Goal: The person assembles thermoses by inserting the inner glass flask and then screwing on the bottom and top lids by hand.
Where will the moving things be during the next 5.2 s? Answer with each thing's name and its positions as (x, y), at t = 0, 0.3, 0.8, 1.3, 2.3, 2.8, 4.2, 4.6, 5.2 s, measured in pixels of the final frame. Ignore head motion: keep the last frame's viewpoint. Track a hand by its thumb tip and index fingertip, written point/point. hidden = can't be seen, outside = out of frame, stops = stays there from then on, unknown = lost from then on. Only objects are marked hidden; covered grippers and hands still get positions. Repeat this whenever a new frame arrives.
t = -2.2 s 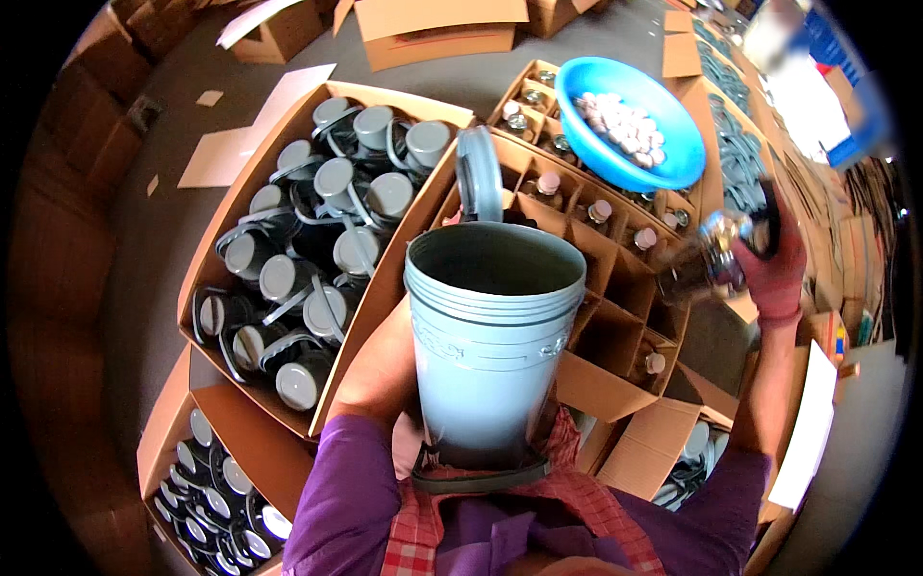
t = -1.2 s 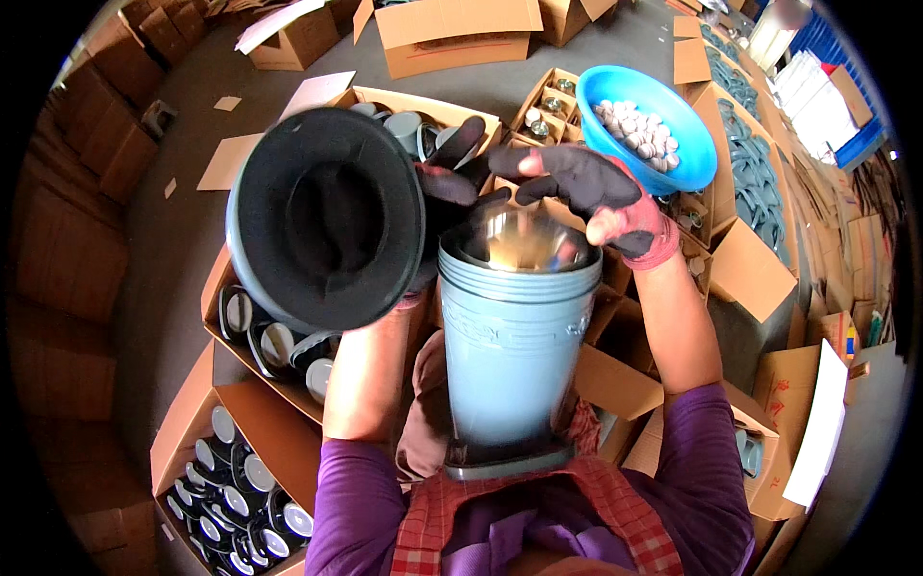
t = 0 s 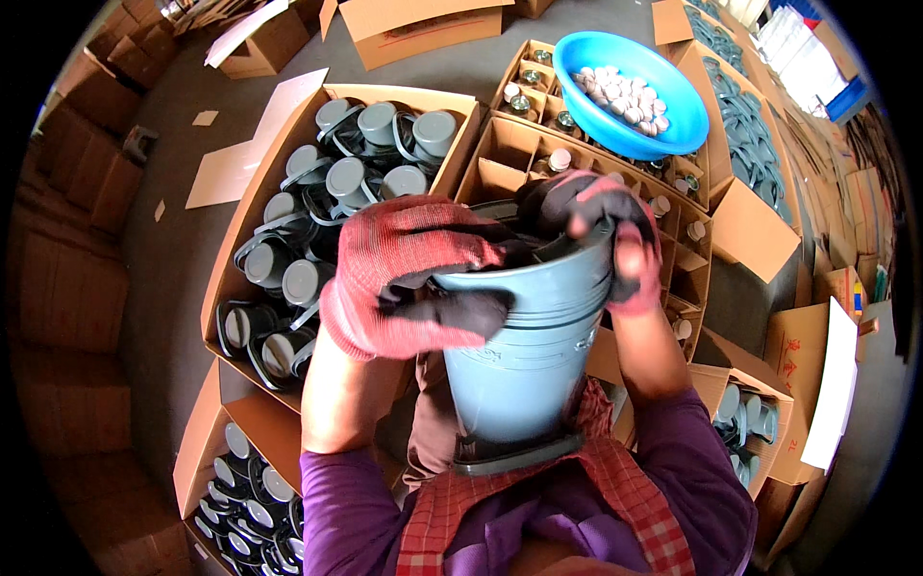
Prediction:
blue-grey thermos body: (519, 353) (527, 366) (508, 357) (522, 377) (507, 361) (503, 349) (490, 360) (513, 403) (573, 373)
round blue-grey bottom lid: (522, 259) (534, 260) (500, 234) (527, 271) (508, 231) (501, 241) (490, 252) (511, 315) (616, 240)
left hand: (491, 345)/(494, 255) (526, 349)/(537, 239) (458, 296)/(451, 225) (520, 379)/(519, 265) (462, 289)/(470, 224) (412, 205)/(464, 223) (420, 262)/(462, 226) (464, 246)/(522, 236) (526, 375)/(496, 327)
right hand: (629, 231)/(570, 214) (595, 279)/(561, 211) (598, 191)/(541, 196) (589, 367)/(573, 247) (586, 175)/(505, 174) (566, 219)/(518, 227) (593, 186)/(508, 220) (586, 348)/(542, 309) (594, 239)/(612, 214)

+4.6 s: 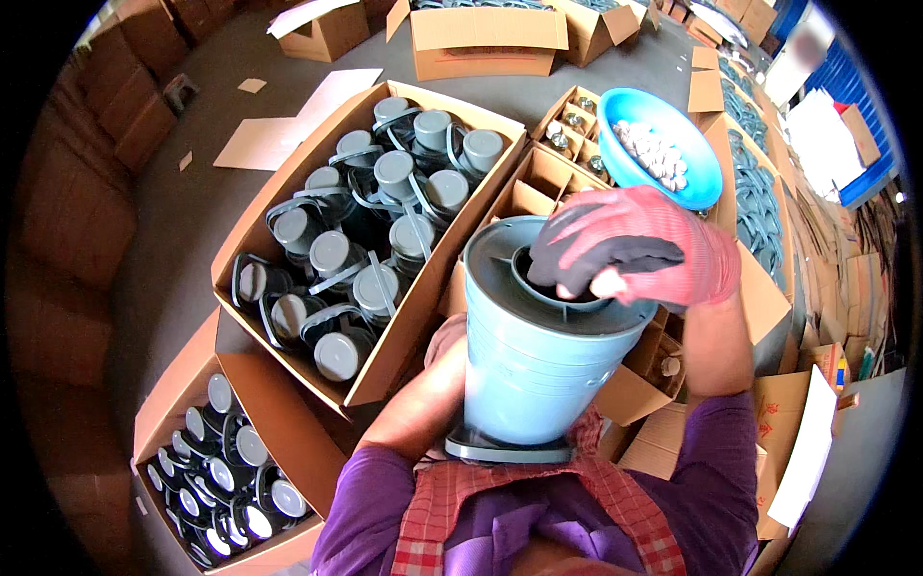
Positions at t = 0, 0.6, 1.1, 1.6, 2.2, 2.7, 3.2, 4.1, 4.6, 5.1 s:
blue-grey thermos body: (537, 367) (581, 367) (452, 349) (499, 242) (383, 157) (369, 214) stops
round blue-grey bottom lid: (557, 276) (631, 254) (403, 235) (394, 147) (311, 206) hidden hidden hidden hidden hidden
blue-grey thermos body: (395, 177) (395, 177) (395, 177) (395, 177) (395, 177) (395, 177) (395, 177) (450, 244) (555, 335) (534, 319)
round blue-grey bottom lid: hidden hidden hidden hidden hidden hidden hidden (414, 111) (579, 235) (561, 230)
left hand: (501, 240)/(551, 242) (537, 362)/(515, 316) (417, 344)/(422, 337) (431, 248)/(442, 243) (461, 182)/(444, 168) (479, 206)/(455, 184) (473, 201)/(460, 190) (413, 235)/(462, 226) (500, 219)/(546, 227) (481, 219)/(508, 174)
right hand: (614, 307)/(579, 278) (614, 249)/(630, 234) (580, 447)/(578, 390) (653, 329)/(680, 301) (484, 70)/(492, 58) (368, 220)/(374, 203) (414, 160)/(433, 138) (565, 335)/(546, 296) (592, 242)/(594, 226) (627, 217)/(603, 182)

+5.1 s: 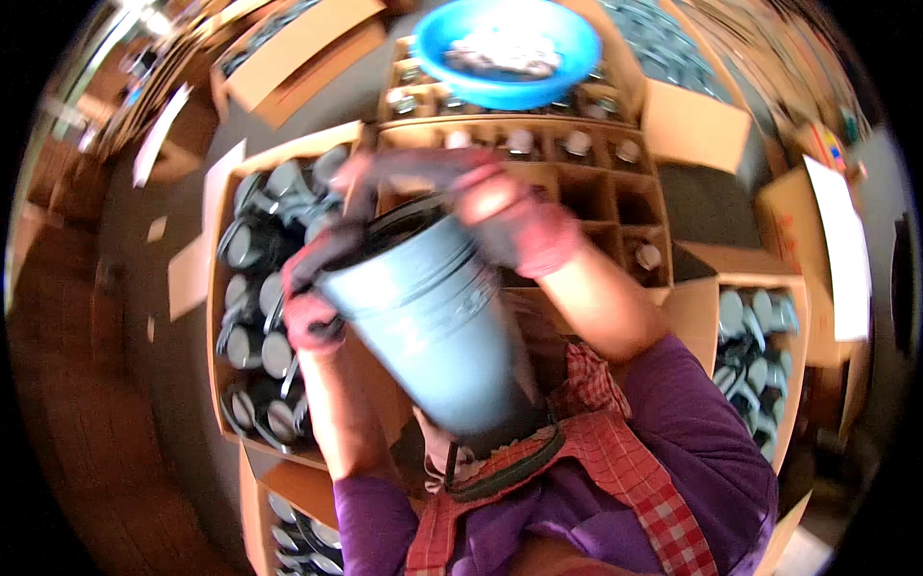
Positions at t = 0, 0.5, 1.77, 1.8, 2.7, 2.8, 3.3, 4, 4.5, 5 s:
blue-grey thermos body: (440, 331) (427, 345) (464, 343) (465, 344) (440, 341) (447, 350) (451, 369) (423, 347) (426, 364) (441, 422)
round blue-grey bottom lid: (389, 245) (312, 200) (268, 292) (264, 281) (400, 260) (403, 269) (395, 272) (379, 264) (379, 285) (376, 378)
silvered glass flask: (646, 258) (645, 260) (396, 195) (379, 232) hidden hidden hidden hidden hidden hidden
left hand: (304, 299)/(317, 220) (249, 200)/(276, 178) (257, 247)/(272, 210) (253, 248)/(268, 209) (360, 344)/(348, 275) (384, 359)/(347, 295) (429, 343)/(380, 263) (331, 325)/(339, 286) (289, 299)/(342, 273) (424, 315)/(443, 272)
right hand: (448, 181)/(407, 156) (632, 266)/(645, 238) (409, 113)/(372, 122) (417, 161)/(379, 160) (469, 193)/(444, 208) (483, 220)/(446, 226) (438, 261)/(420, 236) (493, 214)/(402, 199) (426, 302)/(392, 262) (396, 371)/(348, 338)

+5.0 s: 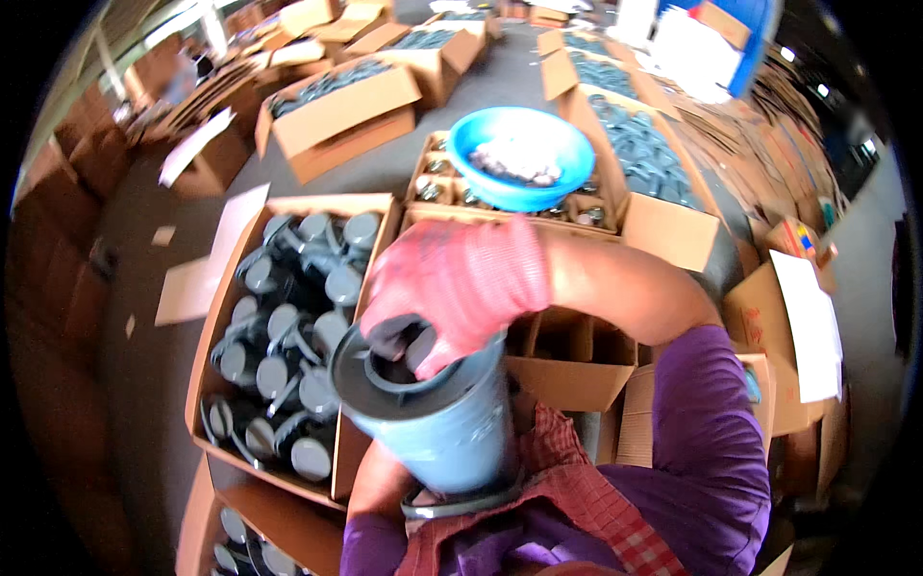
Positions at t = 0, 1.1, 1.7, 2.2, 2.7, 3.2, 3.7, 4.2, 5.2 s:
blue-grey thermos body: (447, 425) (393, 375) (341, 287) (286, 263) (304, 288) stops
round blue-grey bottom lid: (411, 367) (331, 308) (269, 264) hidden hidden hidden hidden hidden hidden
grey cup lid: hidden (424, 458) (390, 405) (390, 405) (401, 392) (270, 256) (299, 284) (309, 283) (314, 270)
blue-grey thermos body: (263, 275) (263, 275) (263, 275) (263, 275) (263, 275) (263, 275) (270, 275) (274, 274) (420, 356)
left hand: (443, 342)/(460, 316) (373, 392)/(380, 387) (316, 307)/(333, 300) (318, 310)/(331, 305) (427, 432)/(424, 410) (275, 284)/(285, 286) (283, 295)/(261, 268) (273, 278)/(257, 255) (450, 468)/(445, 439)
right hand: (429, 363)/(396, 333) (500, 395)/(458, 348) (467, 325)/(465, 297) (278, 237)/(289, 218) (338, 303)/(327, 283) (313, 251)/(312, 222) (306, 284)/(307, 272) (319, 294)/(315, 273) (372, 237)/(382, 237)

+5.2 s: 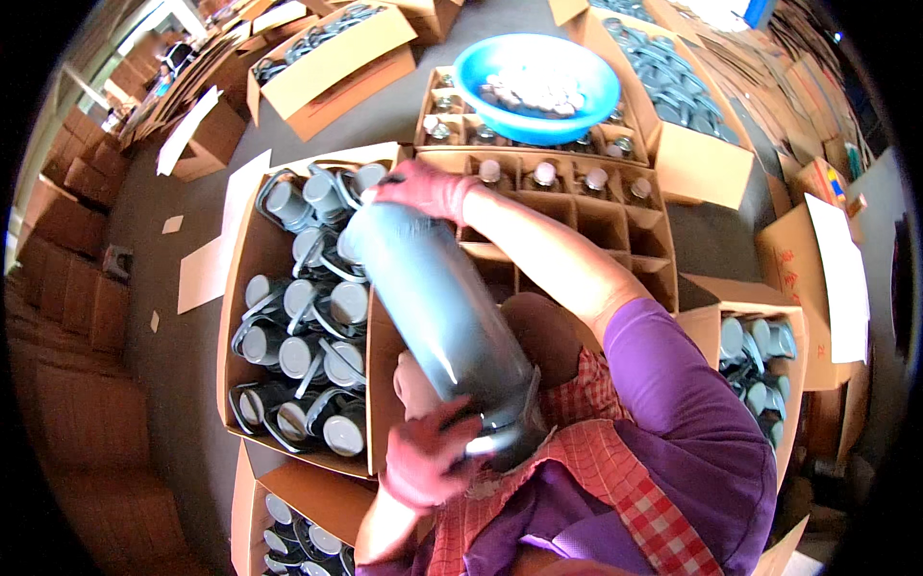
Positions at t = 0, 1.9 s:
blue-grey thermos body: (440, 324) (444, 351)
left hand: (483, 447)/(475, 418) (329, 215)/(340, 199)
right hand: (369, 198)/(381, 194) (571, 198)/(584, 174)

